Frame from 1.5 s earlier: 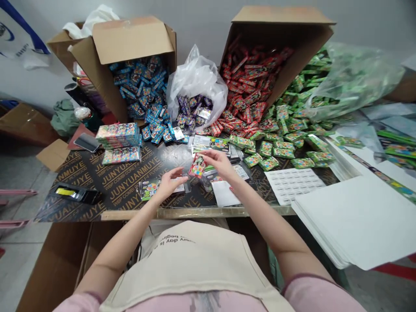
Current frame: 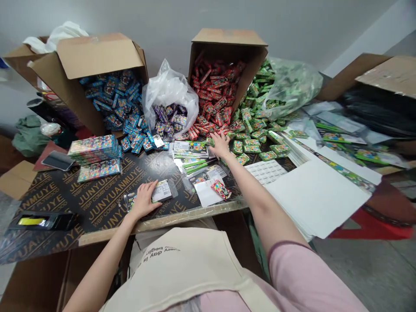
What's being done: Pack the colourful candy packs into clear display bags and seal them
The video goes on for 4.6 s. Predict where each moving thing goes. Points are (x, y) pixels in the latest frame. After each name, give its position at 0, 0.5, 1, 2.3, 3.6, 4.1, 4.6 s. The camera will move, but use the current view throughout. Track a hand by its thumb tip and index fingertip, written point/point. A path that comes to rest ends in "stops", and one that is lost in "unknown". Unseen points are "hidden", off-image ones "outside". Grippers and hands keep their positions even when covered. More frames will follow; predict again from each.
clear display bag with printed card: (151, 194) (149, 195) (149, 197) (171, 191) (172, 195) stops
green candy pack: (218, 140) (188, 147) (172, 182) (169, 174) hidden hidden hidden
left hand: (160, 201)/(158, 181) (172, 186)/(167, 172) (165, 186)/(167, 183) (158, 172)/(161, 178) (170, 182)/(168, 185) (171, 182)/(174, 186) (167, 182)/(172, 183)
right hand: (210, 146)/(210, 133) (180, 153)/(184, 144) (175, 191)/(169, 170) (178, 165)/(179, 160) (177, 180)/(174, 180) (205, 181)/(206, 181) (204, 179)/(207, 181)

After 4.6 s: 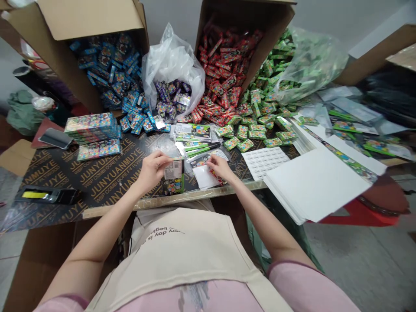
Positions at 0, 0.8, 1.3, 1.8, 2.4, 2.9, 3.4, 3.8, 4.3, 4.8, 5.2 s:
clear display bag with printed card: (173, 176) (160, 180) (151, 171) (151, 170) (166, 173) (157, 175) (152, 175) (152, 177) (148, 179) (149, 179) (110, 152)
left hand: (169, 162)/(174, 164) (172, 163)/(172, 162) (157, 174)/(161, 163) (167, 171)/(169, 162) (165, 154)/(169, 153) (167, 162)/(168, 159) (164, 164)/(167, 165) (162, 163)/(161, 165) (161, 164)/(159, 165) (166, 165)/(160, 164) (124, 156)/(123, 149)
right hand: (206, 162)/(209, 165) (165, 158)/(171, 153) (209, 164)/(209, 162) (212, 164)/(210, 165) (196, 151)/(198, 145) (172, 156)/(177, 145) (173, 158)/(173, 155) (168, 146)/(176, 144) (162, 159)/(155, 149) (163, 158)/(164, 150) (179, 146)/(181, 146)

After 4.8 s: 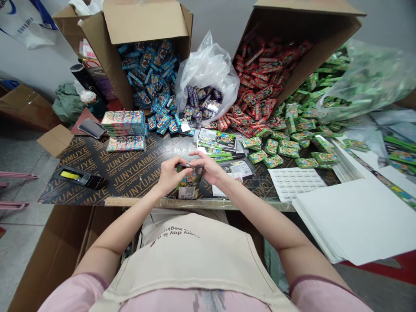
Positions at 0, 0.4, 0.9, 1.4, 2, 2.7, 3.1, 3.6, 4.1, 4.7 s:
clear display bag with printed card: (188, 182) (150, 150) (125, 143) stops
clear display bag with printed card: hidden hidden (214, 146) (212, 141) (180, 176) (186, 188) (187, 177) (197, 166) (200, 174) (198, 177)
left hand: (191, 169)/(186, 167) (152, 154)/(152, 147) (139, 151)/(138, 142) (169, 160)/(166, 153) (177, 158)/(195, 161) (194, 178)/(196, 177) (189, 168)/(185, 176) (192, 173)/(188, 169) (196, 178)/(194, 171) (192, 162)/(194, 157)
right hand: (189, 162)/(190, 153) (206, 151)/(206, 152) (208, 151)/(211, 145) (214, 150)/(211, 148) (197, 179)/(190, 169) (190, 173)/(191, 163) (194, 161)/(193, 161) (197, 175)/(196, 166) (202, 156)/(203, 153) (207, 157)/(208, 155)

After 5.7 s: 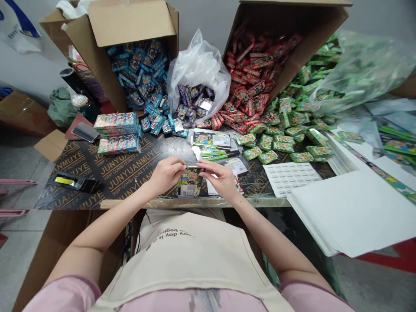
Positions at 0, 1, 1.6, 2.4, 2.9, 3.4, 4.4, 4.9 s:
clear display bag with printed card: (190, 180) (158, 177) (149, 178) (158, 178) (160, 176) (158, 174) (162, 179) (158, 174)
blue candy pack: hidden (165, 125) (169, 169) (184, 171) (187, 174) (186, 171) (185, 178) hidden
left hand: (185, 167)/(185, 173) (140, 170)/(135, 167) (173, 166)/(171, 168) (180, 176)/(176, 164) (173, 187)/(172, 159) (172, 183)/(167, 155) (175, 189)/(180, 167) (174, 180)/(172, 156)
right hand: (201, 172)/(196, 166) (168, 130)/(163, 129) (173, 180)/(170, 151) (186, 182)/(184, 161) (188, 184)/(189, 165) (188, 181)/(189, 162) (184, 186)/(183, 168) (179, 150)/(180, 141)

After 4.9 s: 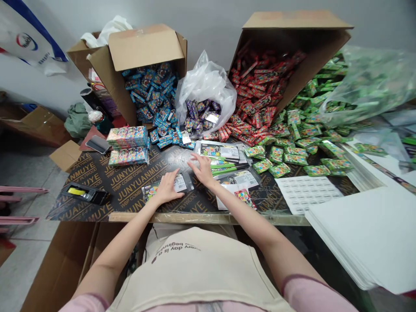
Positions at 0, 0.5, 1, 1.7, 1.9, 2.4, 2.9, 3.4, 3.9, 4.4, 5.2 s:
purple candy pack: hidden (181, 150) (188, 181) (194, 190) hidden hidden hidden hidden hidden hidden hidden
dark candy pack with white back: (186, 137) (175, 152) (182, 157) stops
red candy pack: hidden hidden hidden hidden hidden (231, 131) (209, 166) (196, 183) (198, 191) (201, 191) hidden
red candy pack: hidden hidden hidden hidden hidden (225, 131) (198, 159) (195, 168) stops
left hand: (182, 194)/(181, 169) (187, 189)/(182, 172) (188, 178)/(187, 185) (177, 201)/(180, 173) (179, 196)/(176, 167) (185, 197)/(182, 173) (195, 162)/(194, 163) (195, 173)/(193, 174) (178, 203)/(180, 173) (180, 203)/(178, 170) (180, 198)/(180, 173)
right hand: (187, 163)/(188, 154) (180, 154)/(182, 146) (191, 193)/(190, 168) (194, 201)/(192, 177) (193, 194)/(195, 172) (227, 132)/(233, 123) (209, 165)/(212, 163) (197, 189)/(195, 165) (198, 203)/(197, 177) (201, 203)/(199, 179) (250, 166)/(268, 154)

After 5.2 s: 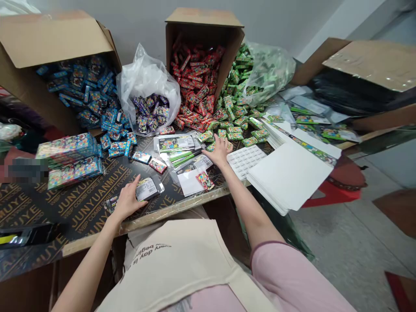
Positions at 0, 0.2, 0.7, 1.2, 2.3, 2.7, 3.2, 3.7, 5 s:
clear display bag with printed card: (135, 193) (134, 194) (131, 199) (133, 195) (154, 188) (156, 188) (159, 187) (162, 188) (158, 190)
green candy pack: (214, 146) (215, 144) (153, 183) (165, 179) (145, 172) hidden hidden hidden hidden
left hand: (146, 199)/(140, 174) (148, 198)/(143, 177) (161, 179)/(161, 180) (149, 202)/(143, 176) (137, 170)/(141, 172) (147, 170)/(147, 171) (148, 172)/(149, 173) (155, 173)/(161, 172) (154, 173)/(151, 177)
right hand: (202, 150)/(213, 136) (209, 150)/(218, 134) (162, 198)/(166, 160) (166, 187)/(164, 168) (155, 160)/(158, 153) (158, 163)/(159, 163) (158, 167)/(160, 167) (194, 162)/(194, 163) (150, 171)/(157, 168)

